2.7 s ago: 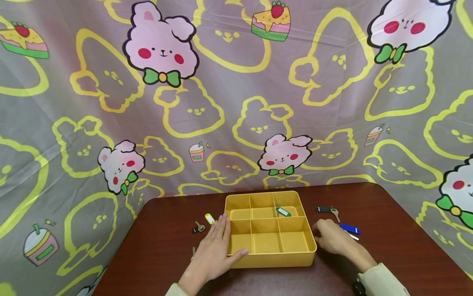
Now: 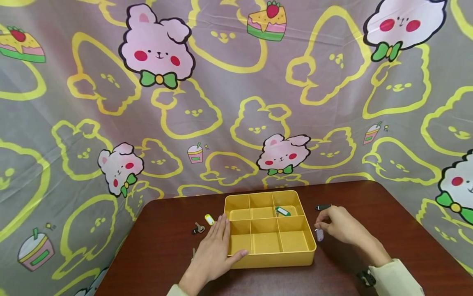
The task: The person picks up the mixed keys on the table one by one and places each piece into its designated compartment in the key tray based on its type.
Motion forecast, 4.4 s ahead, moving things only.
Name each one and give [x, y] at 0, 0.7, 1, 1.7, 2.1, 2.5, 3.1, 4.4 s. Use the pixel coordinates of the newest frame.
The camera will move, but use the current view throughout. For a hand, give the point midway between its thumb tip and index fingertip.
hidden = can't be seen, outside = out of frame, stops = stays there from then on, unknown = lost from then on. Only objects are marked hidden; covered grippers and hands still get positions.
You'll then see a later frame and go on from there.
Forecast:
key with lilac tag: [319, 234] [320, 222] [319, 220] [315, 216] [312, 213] [309, 212] [303, 208] [290, 208]
right hand: [317, 229] [319, 217] [317, 214] [313, 208] [310, 206] [308, 205] [302, 202] [287, 201]

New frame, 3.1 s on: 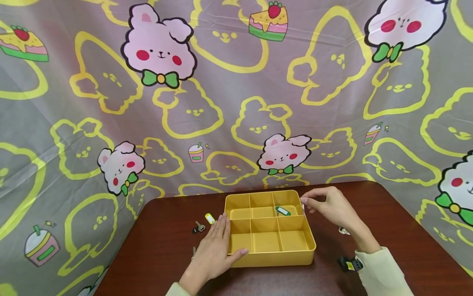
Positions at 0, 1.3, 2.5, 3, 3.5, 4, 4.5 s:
key with lilac tag: [303, 208] [290, 208] [284, 214] [284, 217] [284, 221] [286, 226] [286, 231]
right hand: [303, 202] [287, 201] [282, 209] [281, 212] [283, 216] [286, 220] [286, 224]

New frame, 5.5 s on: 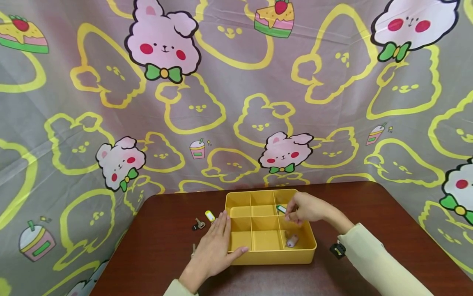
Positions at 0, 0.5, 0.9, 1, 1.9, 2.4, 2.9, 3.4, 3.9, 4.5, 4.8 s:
right hand: [287, 221] [288, 220] [289, 218] [290, 218] [304, 215] [313, 215] [321, 217] [324, 218] [331, 217] [335, 220] [334, 221]

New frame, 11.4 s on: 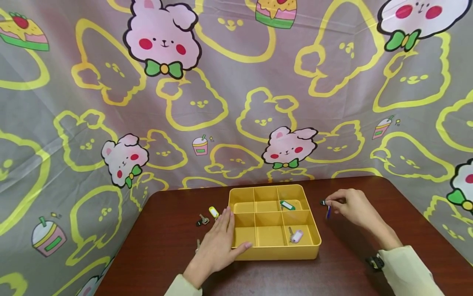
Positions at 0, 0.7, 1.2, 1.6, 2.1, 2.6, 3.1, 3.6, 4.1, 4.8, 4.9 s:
key with blue tag: [328, 211] [325, 206] [324, 202] [319, 199] [309, 193] [302, 191] [298, 189] [292, 186] [286, 183] [279, 183] [278, 183]
right hand: [327, 203] [324, 197] [322, 193] [316, 190] [306, 184] [300, 182] [295, 180] [289, 176] [283, 174] [277, 174] [275, 174]

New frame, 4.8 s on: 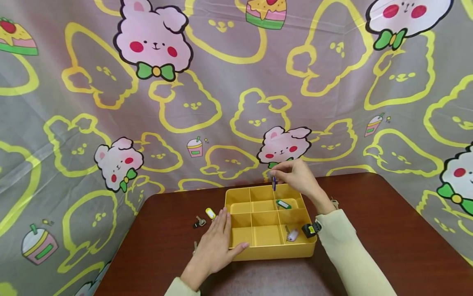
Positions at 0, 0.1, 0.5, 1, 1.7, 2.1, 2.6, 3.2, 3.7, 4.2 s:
key with blue tag: [274, 183] [273, 183] [269, 184] [268, 184] [262, 184] [261, 186] [260, 188] [259, 192] [258, 195] [259, 198]
right hand: [271, 173] [270, 174] [266, 175] [265, 176] [258, 176] [258, 178] [257, 180] [256, 185] [256, 189] [258, 192]

